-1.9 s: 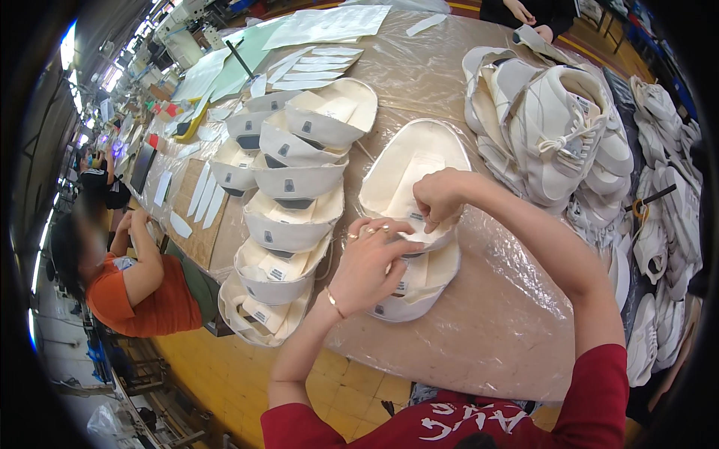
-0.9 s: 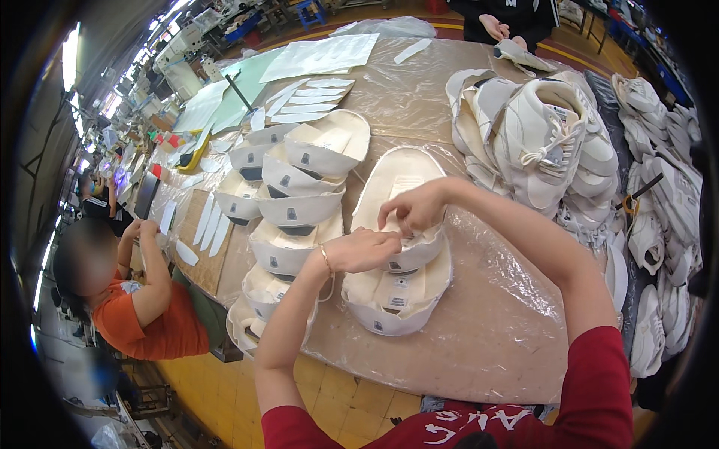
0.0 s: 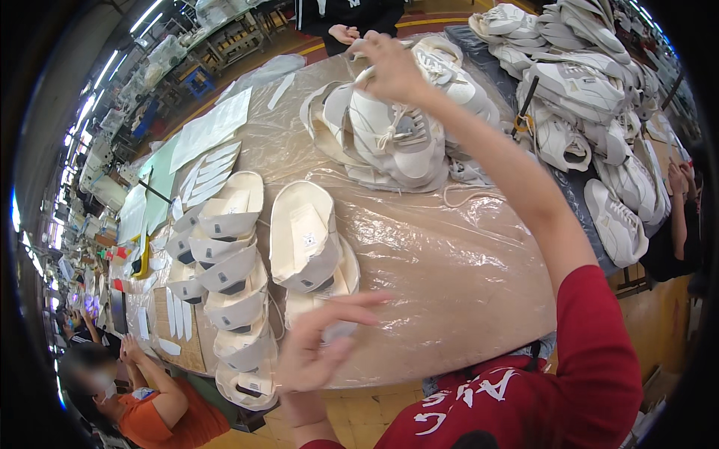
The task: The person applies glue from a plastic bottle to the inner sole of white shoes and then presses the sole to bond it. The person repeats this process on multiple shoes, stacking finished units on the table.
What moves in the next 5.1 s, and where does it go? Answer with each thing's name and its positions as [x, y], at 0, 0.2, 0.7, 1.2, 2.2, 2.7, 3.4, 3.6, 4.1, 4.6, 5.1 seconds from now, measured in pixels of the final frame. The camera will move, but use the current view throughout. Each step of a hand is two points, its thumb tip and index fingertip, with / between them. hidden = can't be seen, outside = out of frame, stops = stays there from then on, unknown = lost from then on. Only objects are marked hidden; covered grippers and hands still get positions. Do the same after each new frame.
white laced shoe upper with grey heel: hidden hidden hidden hidden [427, 251] [427, 251] [422, 254] [431, 256] [464, 248] [449, 267] [490, 257]
white laced shoe upper with grey heel: [398, 129] [398, 119] [395, 119] [413, 122] [500, 195] [499, 196] [499, 220] stops
left hand: [356, 340]/[375, 318] [427, 334]/[435, 319] [430, 328]/[434, 320] [439, 306]/[443, 299] [471, 277]/[475, 253] [387, 297]/[376, 268] [389, 260]/[365, 238] [397, 270]/[374, 246] [370, 283]/[400, 271] [391, 294]/[405, 271] [420, 272]/[416, 262]
right hand: [358, 92]/[354, 57] [385, 76]/[374, 52] [384, 81]/[371, 71] [411, 79]/[390, 62] [504, 123]/[497, 106] [534, 242]/[526, 194] [504, 279]/[514, 254] [481, 305]/[484, 280] [463, 292]/[459, 284] [465, 344]/[461, 331] [536, 248]/[534, 264]

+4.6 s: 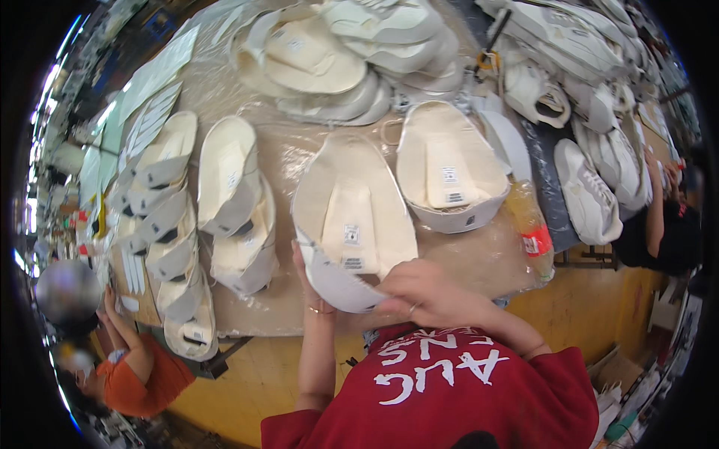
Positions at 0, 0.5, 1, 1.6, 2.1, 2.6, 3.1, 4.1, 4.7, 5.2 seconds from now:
white laced shoe upper with grey heel: [353, 222] [428, 206] [434, 234] [371, 266] [343, 283] [361, 278] [355, 280] [363, 292] [359, 288] [383, 302]
white laced shoe upper with grey heel: [449, 166] [449, 166] [449, 166] [449, 166] [494, 159] [487, 200] [478, 198] [484, 176] [479, 165] [459, 157]
left hand: [307, 242]/[332, 214] [341, 218]/[344, 205] [346, 234]/[373, 211] [274, 257]/[307, 229] [267, 251]/[286, 238] [279, 237]/[299, 226] [263, 234]/[288, 232] [290, 192]/[325, 204] [280, 195]/[307, 219] [331, 292]/[318, 287]
right hand: [384, 307]/[384, 290] [487, 203]/[482, 221] [508, 219]/[482, 217] [477, 238]/[498, 204] [569, 207]/[547, 177] [562, 222]/[535, 186] [568, 223]/[547, 199] [559, 207]/[533, 187] [569, 212]/[546, 191] [454, 275]/[466, 248]

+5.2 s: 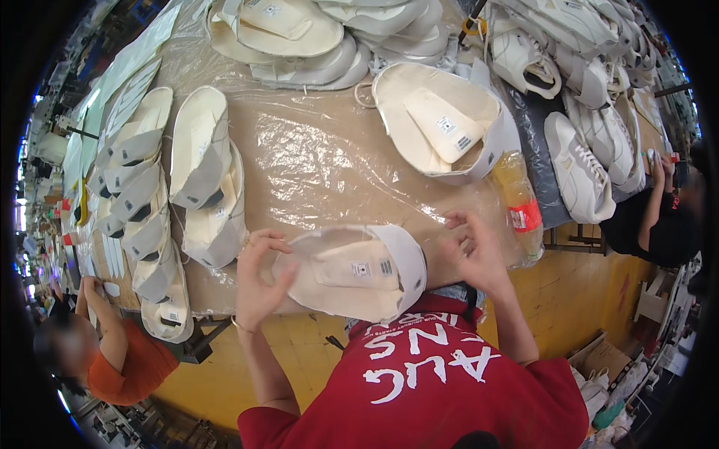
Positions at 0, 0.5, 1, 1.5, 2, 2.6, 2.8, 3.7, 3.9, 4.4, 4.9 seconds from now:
white laced shoe upper with grey heel: [351, 272] [359, 278] [405, 247] [404, 250] [411, 236] [418, 214] [415, 212] [421, 226] [417, 232] [415, 242] [416, 243]
left hand: [302, 265]/[288, 260] [429, 277]/[406, 264] [473, 250]/[457, 254] [483, 256]/[481, 257] [465, 249]/[457, 246] [476, 238]/[471, 223] [466, 235]/[468, 218] [475, 269]/[480, 241] [475, 278]/[467, 252] [465, 274]/[480, 234] [468, 279]/[477, 235]
right hand: [435, 248]/[449, 220] [432, 258]/[435, 228] [475, 226]/[476, 209] [479, 240]/[479, 215] [489, 241]/[493, 212] [492, 241]/[488, 223] [495, 242]/[489, 216] [499, 253]/[492, 221] [491, 254]/[488, 213] [487, 257]/[488, 218] [491, 262]/[491, 220]

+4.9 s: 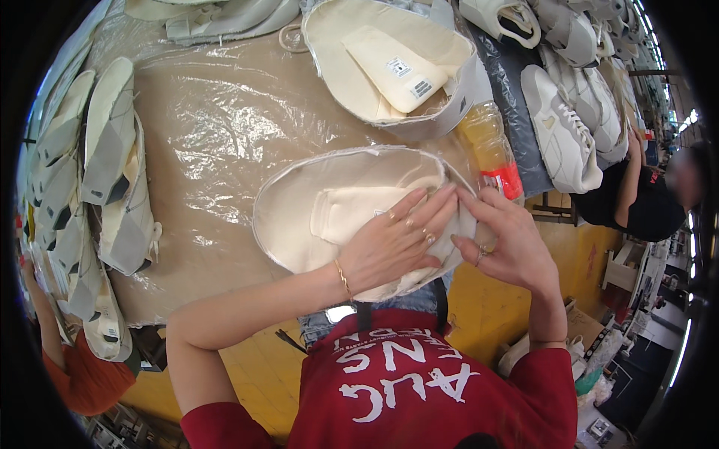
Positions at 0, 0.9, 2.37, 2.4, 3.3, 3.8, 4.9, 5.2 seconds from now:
white laced shoe upper with grey heel: [363, 221] [365, 218] [379, 212] [379, 213] [378, 215] [375, 213] stops
plastic glue bottle with red label: [491, 155] [491, 159] [429, 163] [426, 158] [425, 250] [384, 200] [420, 176] [435, 191]
left hand: [434, 262]/[442, 208] [446, 258]/[445, 194] [441, 246]/[447, 199] [440, 244]/[446, 199] [442, 246]/[448, 195] [442, 238]/[440, 191] [435, 232]/[454, 189] [437, 232]/[457, 189]
right hand: [463, 242]/[461, 188] [487, 203]/[521, 153] [421, 224]/[436, 147] [424, 222]/[433, 141] [452, 231]/[427, 211] [435, 215]/[410, 150] [421, 233]/[432, 162] [410, 236]/[448, 176]

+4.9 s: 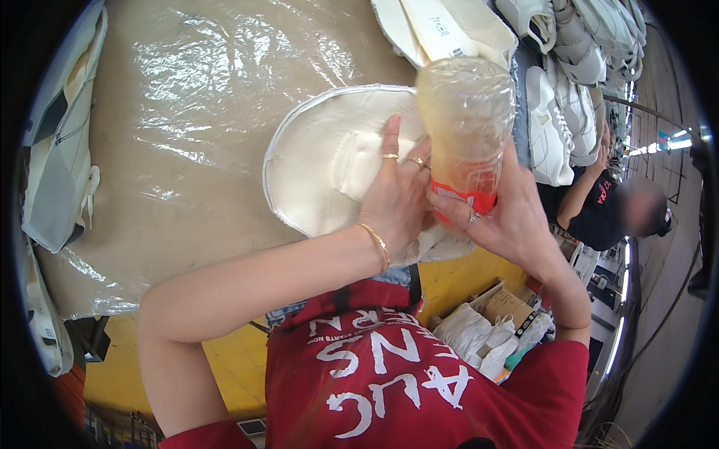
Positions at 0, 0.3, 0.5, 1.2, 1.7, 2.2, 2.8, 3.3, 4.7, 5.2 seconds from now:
white laced shoe upper with grey heel: [362, 171] [361, 170] [360, 172] [359, 173] [367, 173] [371, 173] [367, 174] [368, 165] [400, 175] [388, 152]
plastic glue bottle with red label: [466, 140] [479, 159] [442, 147] [391, 172] [442, 218] [457, 145] [458, 153] [377, 225] [529, 133] [509, 141]
left hand: [431, 200]/[457, 160] [433, 201]/[460, 161] [431, 201]/[451, 161] [439, 211]/[457, 165] [421, 214]/[449, 168] [437, 214]/[454, 161] [432, 208]/[458, 159] [448, 222]/[458, 184] [393, 188]/[370, 133] [326, 180]/[281, 127]
right hand: [441, 200]/[468, 128] [434, 201]/[473, 146] [430, 212]/[456, 145] [430, 215]/[438, 144] [457, 192]/[434, 213] [434, 203]/[462, 130] [432, 206]/[466, 137] [441, 228]/[426, 177] [508, 147]/[542, 120] [527, 113]/[537, 98]

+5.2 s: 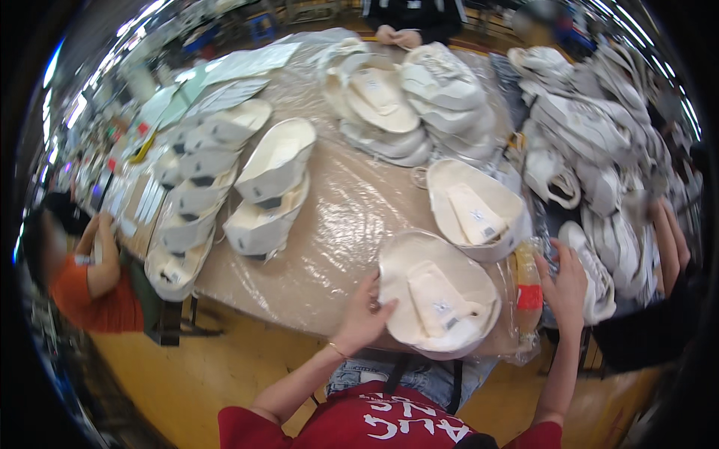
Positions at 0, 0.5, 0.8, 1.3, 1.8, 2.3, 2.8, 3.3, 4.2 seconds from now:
white laced shoe upper with grey heel: [438, 294] [378, 229] [314, 80] [276, 140] [272, 154] [270, 154] [277, 154] [287, 141] [295, 127]
white laced shoe upper with grey heel: [276, 161] [276, 161] [276, 161] [276, 161] [276, 161] [276, 161] [248, 195] [259, 187] [274, 175]
left hand: [397, 300]/[383, 269] [336, 197]/[344, 183] [244, 174]/[246, 171] [260, 194]/[248, 210] [246, 218]/[233, 195] [283, 256]/[257, 234] [271, 257]/[242, 250] [276, 248]/[242, 233] [375, 247]/[378, 239]
right hand: [544, 262]/[557, 248] [442, 232]/[434, 230] [375, 89]/[367, 94] [306, 136]/[310, 148] [306, 148]/[313, 154] [303, 155]/[311, 160] [314, 158]/[315, 159] [323, 148]/[322, 150] [483, 217]/[493, 207]

